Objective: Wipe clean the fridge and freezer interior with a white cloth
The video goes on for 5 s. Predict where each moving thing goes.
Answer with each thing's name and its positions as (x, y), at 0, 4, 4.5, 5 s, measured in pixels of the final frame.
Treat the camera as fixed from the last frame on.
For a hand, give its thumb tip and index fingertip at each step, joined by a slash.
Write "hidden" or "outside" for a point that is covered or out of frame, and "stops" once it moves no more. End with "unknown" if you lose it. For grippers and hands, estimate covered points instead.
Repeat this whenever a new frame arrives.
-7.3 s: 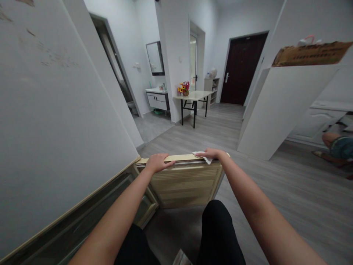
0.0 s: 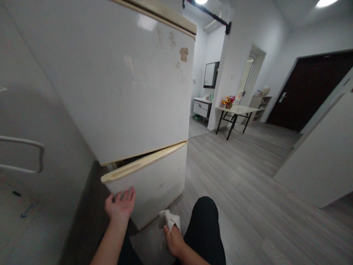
white cloth: (170, 220) (189, 185) (163, 210) (179, 208)
lower freezer door: (154, 185) (153, 175) stops
left hand: (116, 193)/(120, 189) (160, 248)/(158, 242) (164, 212)/(163, 203) (185, 213)/(189, 205)
right hand: (165, 226)/(165, 221) (186, 190)/(184, 190) (156, 234)/(155, 229) (179, 204)/(173, 213)

